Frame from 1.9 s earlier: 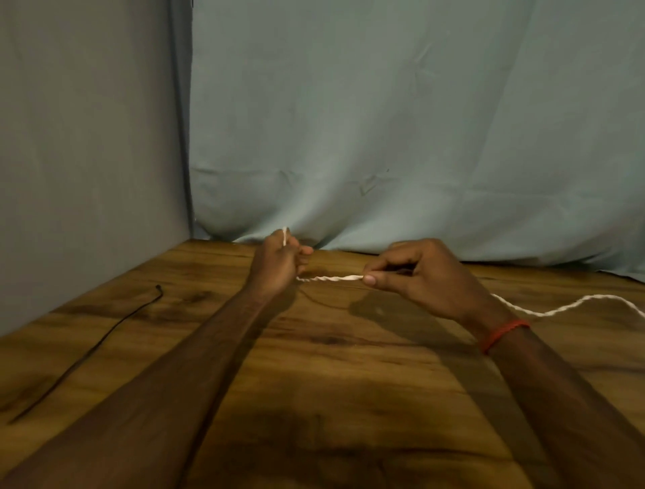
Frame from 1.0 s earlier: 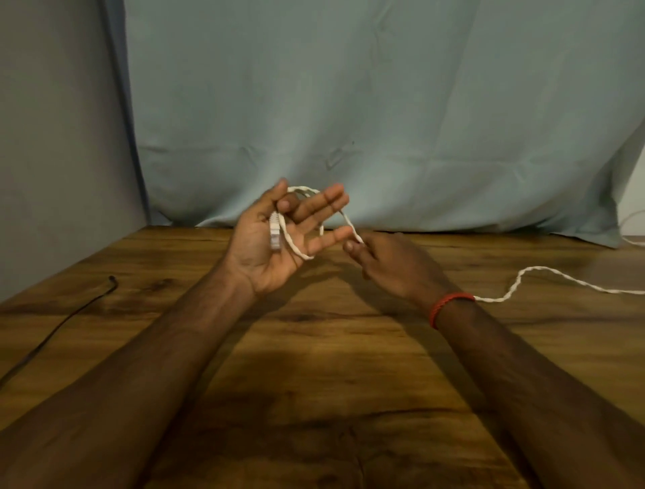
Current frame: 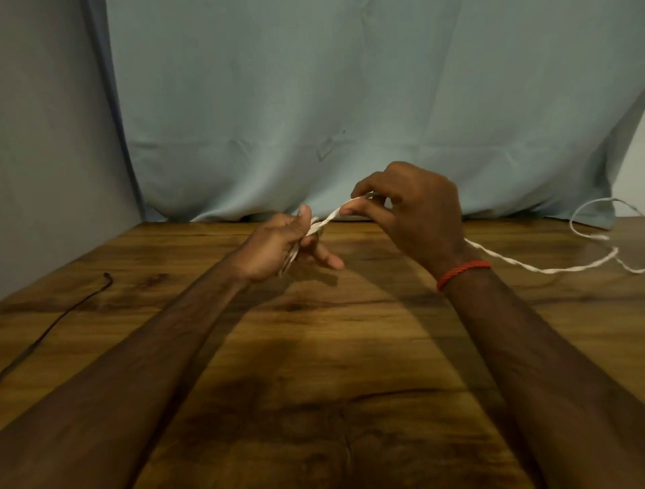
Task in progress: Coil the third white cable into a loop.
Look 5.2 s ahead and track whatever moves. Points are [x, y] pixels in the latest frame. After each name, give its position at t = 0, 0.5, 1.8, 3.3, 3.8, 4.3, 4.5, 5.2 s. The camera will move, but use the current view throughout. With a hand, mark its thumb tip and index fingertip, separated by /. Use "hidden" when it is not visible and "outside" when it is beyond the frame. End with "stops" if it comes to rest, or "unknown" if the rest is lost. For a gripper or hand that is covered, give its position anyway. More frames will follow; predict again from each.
white twisted cable: [328, 220] [303, 195] [316, 217] [276, 214] [292, 212] [320, 246] [320, 247] [266, 206]
left hand: [313, 205]/[306, 248] [249, 167]/[275, 190] [298, 186]/[284, 212] [272, 164]/[294, 188] [314, 210]/[301, 233] [328, 214]/[311, 249] [321, 215]/[302, 242] [243, 164]/[248, 184]
right hand: [342, 196]/[356, 195] [348, 258]/[352, 254] [366, 202]/[359, 199] [314, 264]/[305, 251] [311, 258]/[303, 247] [353, 206]/[347, 202] [374, 185]/[373, 186] [321, 251]/[319, 241]

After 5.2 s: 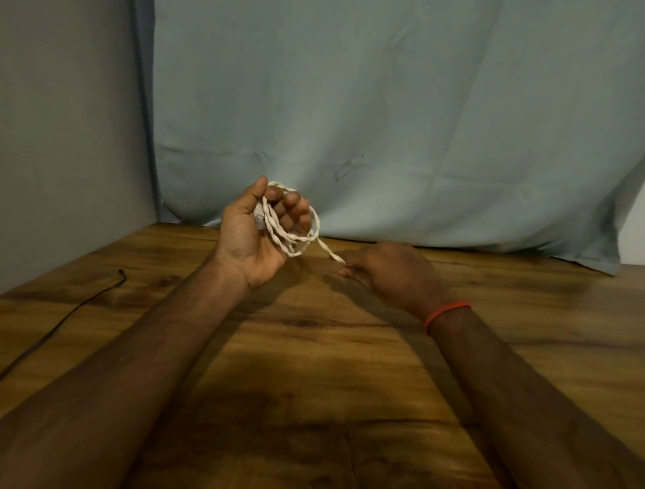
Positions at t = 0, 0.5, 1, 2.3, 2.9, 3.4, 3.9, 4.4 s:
white twisted cable: [287, 222] [308, 215] [318, 234] [327, 239] [326, 240] [327, 236] [345, 230] [336, 225]
left hand: [270, 180]/[274, 199] [329, 219]/[325, 237] [323, 203]/[329, 238] [311, 203]/[324, 227] [317, 205]/[312, 235] [313, 204]/[309, 233] [310, 197]/[353, 235] [320, 201]/[330, 218]
right hand: [335, 270]/[332, 260] [307, 282]/[314, 275] [366, 214]/[364, 197] [351, 225]/[341, 223] [349, 228]/[339, 227] [347, 217]/[325, 232] [367, 219]/[347, 227] [352, 236]/[336, 219]

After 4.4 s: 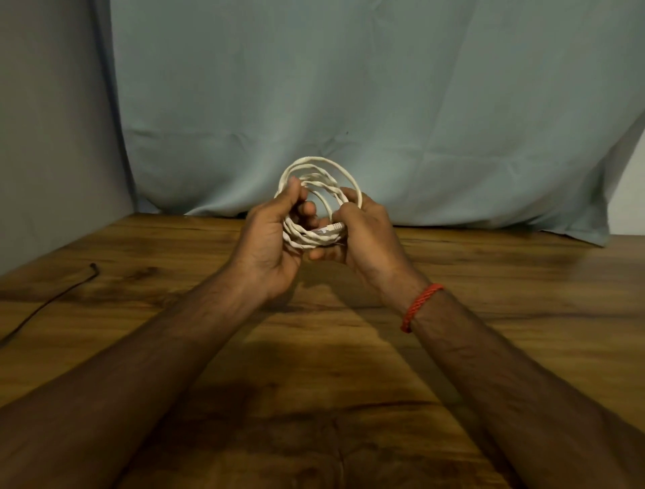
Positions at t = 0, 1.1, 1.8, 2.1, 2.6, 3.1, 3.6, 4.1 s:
white twisted cable: [317, 205] [292, 203] [306, 232] [303, 257] [308, 256] [324, 250] [316, 248] [307, 253]
left hand: [299, 179]/[311, 196] [262, 157]/[284, 195] [291, 169]/[311, 221] [273, 168]/[316, 238] [274, 157]/[306, 232] [316, 171]/[346, 223] [309, 177]/[313, 229] [301, 179]/[309, 227]
right hand: [336, 215]/[318, 198] [302, 230]/[312, 225] [304, 216]/[301, 175] [300, 242]/[294, 187] [301, 219]/[291, 187] [317, 205]/[313, 205] [324, 213]/[315, 211] [323, 209]/[306, 227]

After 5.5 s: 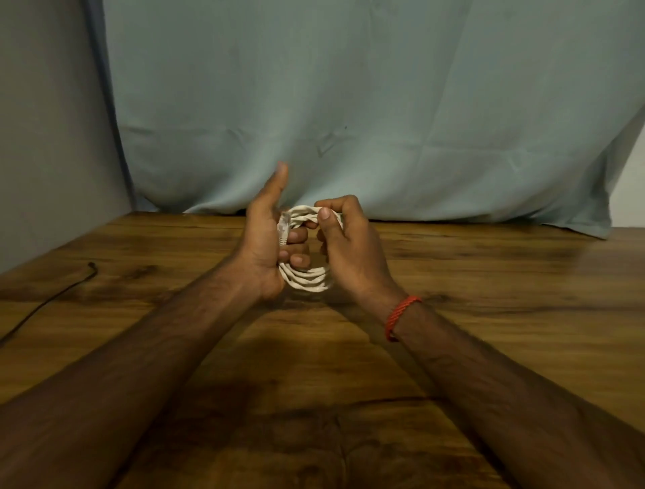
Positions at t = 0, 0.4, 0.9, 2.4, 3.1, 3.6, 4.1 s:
white twisted cable: [308, 248] [309, 252] [305, 259] [304, 243] [311, 231] [307, 237] [313, 242]
left hand: [288, 164]/[306, 223] [284, 162]/[319, 225] [269, 157]/[319, 216] [290, 203]/[301, 214] [279, 190]/[301, 209] [285, 208]/[299, 201] [291, 210]/[311, 207]
right hand: [324, 207]/[319, 209] [299, 217]/[290, 193] [291, 220]/[302, 220] [313, 210]/[294, 196] [315, 195]/[309, 189] [312, 202]/[307, 198] [311, 204]/[309, 208]

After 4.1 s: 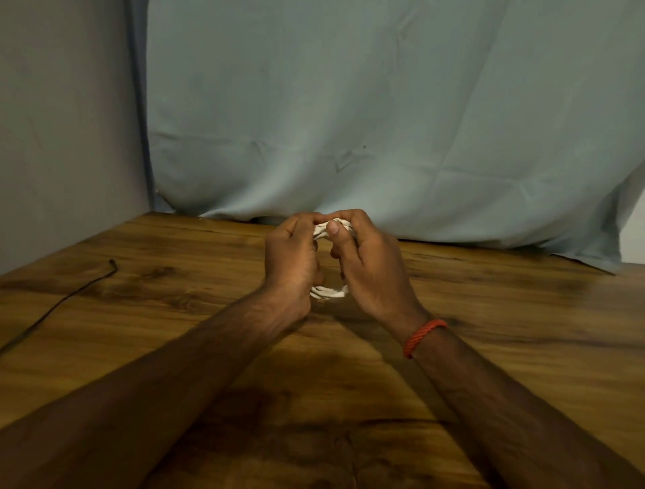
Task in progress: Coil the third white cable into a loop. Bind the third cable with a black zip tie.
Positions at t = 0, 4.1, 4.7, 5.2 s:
white twisted cable: [331, 258] [310, 267] [307, 266] [294, 257]
black zip tie: [54, 308] [235, 179] [429, 153] [348, 253]
left hand: [312, 225]/[331, 223] [285, 231]/[301, 248] [284, 222]/[302, 241] [269, 216]/[284, 233]
right hand: [333, 222]/[330, 224] [240, 176]/[241, 175] [461, 137]/[459, 139] [317, 253]/[329, 251]

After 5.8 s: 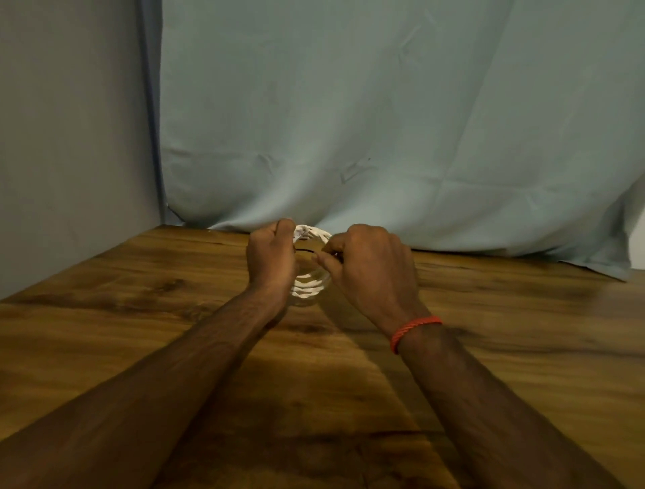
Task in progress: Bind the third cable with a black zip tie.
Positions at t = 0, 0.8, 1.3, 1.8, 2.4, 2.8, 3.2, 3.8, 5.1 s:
white twisted cable: [309, 262] [318, 270] [322, 276] [319, 275] [316, 276] [308, 272] [305, 273] [316, 277] [316, 280]
black zip tie: [333, 255] [340, 257] [340, 260] [334, 257] [327, 257] [309, 259] [307, 264] [330, 237] [335, 280]
left hand: [289, 222]/[297, 242] [304, 232]/[316, 243] [311, 232]/[319, 240] [304, 231]/[313, 231] [300, 237]/[309, 240] [297, 234]/[302, 247] [297, 232]/[305, 247] [309, 231]/[315, 232] [327, 233]/[331, 238]
right hand: [316, 245]/[324, 250] [321, 251]/[319, 222] [328, 249]/[334, 250] [320, 246]/[329, 247] [308, 252]/[316, 247] [304, 264]/[311, 237] [311, 264]/[296, 264] [349, 200]/[348, 205] [351, 223]/[354, 223]

